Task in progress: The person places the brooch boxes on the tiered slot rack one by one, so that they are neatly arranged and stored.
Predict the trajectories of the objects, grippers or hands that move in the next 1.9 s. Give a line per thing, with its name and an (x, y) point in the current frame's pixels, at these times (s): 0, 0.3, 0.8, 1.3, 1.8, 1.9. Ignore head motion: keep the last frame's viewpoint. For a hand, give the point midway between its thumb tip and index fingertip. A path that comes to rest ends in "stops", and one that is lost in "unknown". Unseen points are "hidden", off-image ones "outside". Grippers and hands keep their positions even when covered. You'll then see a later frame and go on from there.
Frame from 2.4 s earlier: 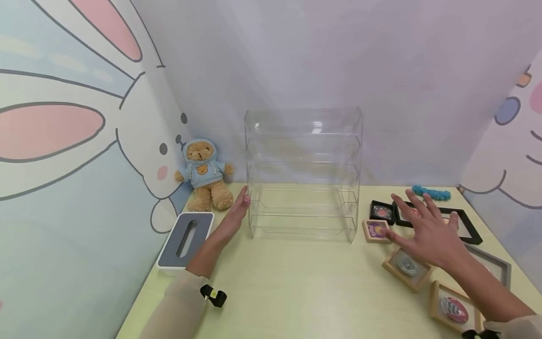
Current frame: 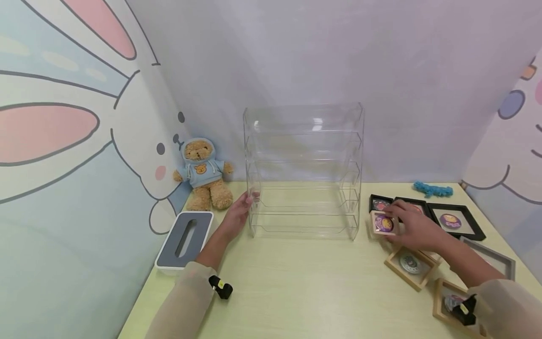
small wooden brooch box with purple and yellow badge: (384, 223) (396, 204) (404, 176) (395, 143) (353, 117) (341, 115)
right hand: (387, 227) (400, 208) (411, 181) (402, 147) (358, 116) (347, 115)

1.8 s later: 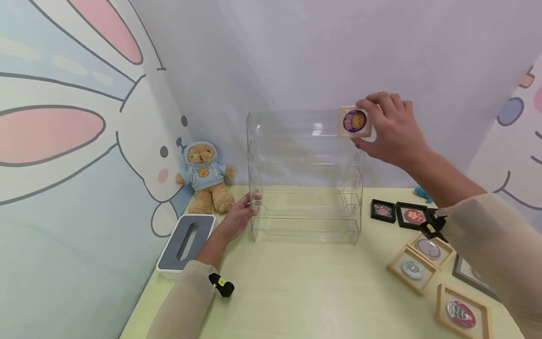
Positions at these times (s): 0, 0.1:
small wooden brooch box with purple and yellow badge: (355, 121) (344, 120)
right hand: (360, 121) (349, 120)

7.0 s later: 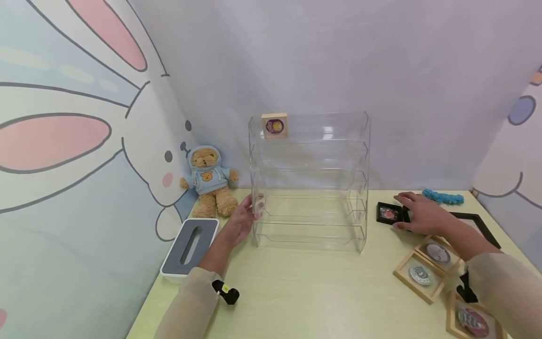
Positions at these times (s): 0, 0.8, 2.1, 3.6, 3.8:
small black brooch box with dark floral badge: (390, 214) (390, 214) (417, 165) (331, 119) (323, 117)
right hand: (398, 214) (397, 216) (431, 169) (340, 116) (332, 113)

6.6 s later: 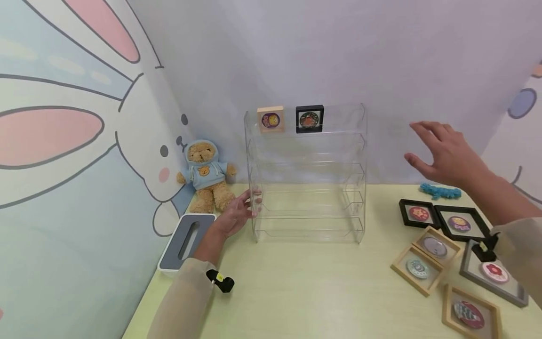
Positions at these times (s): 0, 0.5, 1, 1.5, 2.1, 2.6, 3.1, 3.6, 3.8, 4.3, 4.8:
black brooch box with red and yellow badge: (419, 214) (419, 214) (419, 214) (419, 214) (418, 213) (415, 211) (415, 196) (412, 175) (411, 164) (393, 145) (345, 138)
right hand: (412, 139) (434, 186) (434, 207) (433, 209) (431, 213) (424, 212) (423, 199) (418, 178) (423, 166) (403, 144) (351, 140)

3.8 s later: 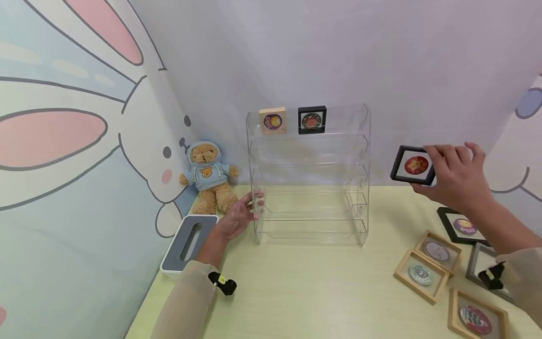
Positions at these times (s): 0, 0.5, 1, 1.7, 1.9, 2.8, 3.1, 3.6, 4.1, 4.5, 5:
black brooch box with red and yellow badge: (415, 165) (397, 146) (347, 139) (299, 139) (292, 139) (277, 147) stops
right hand: (427, 167) (407, 145) (354, 140) (302, 138) (295, 139) (282, 144) (289, 143) (346, 150) (421, 180) (462, 207) (473, 229)

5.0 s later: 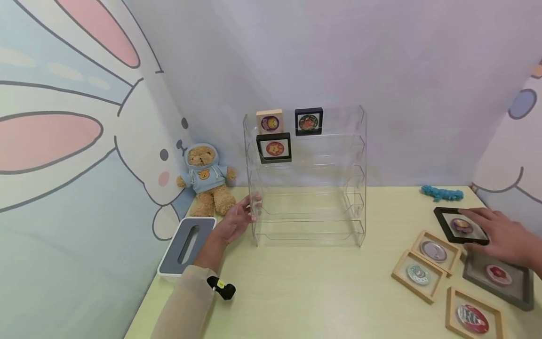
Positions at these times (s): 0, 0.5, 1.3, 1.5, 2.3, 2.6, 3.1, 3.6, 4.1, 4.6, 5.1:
wooden brooch box with silvery purple badge: (434, 250) (434, 250) (434, 250) (434, 250) (430, 247) (429, 244) (430, 245) (429, 244) (432, 228) (421, 192) (379, 159)
wooden brooch box with pale green badge: (418, 275) (418, 275) (418, 275) (418, 275) (418, 275) (418, 275) (414, 274) (404, 274) stops
right hand: (470, 229) (473, 234) (453, 247) (449, 252) (441, 255) (439, 252) (440, 250) (439, 250) (442, 235) (434, 196) (386, 162)

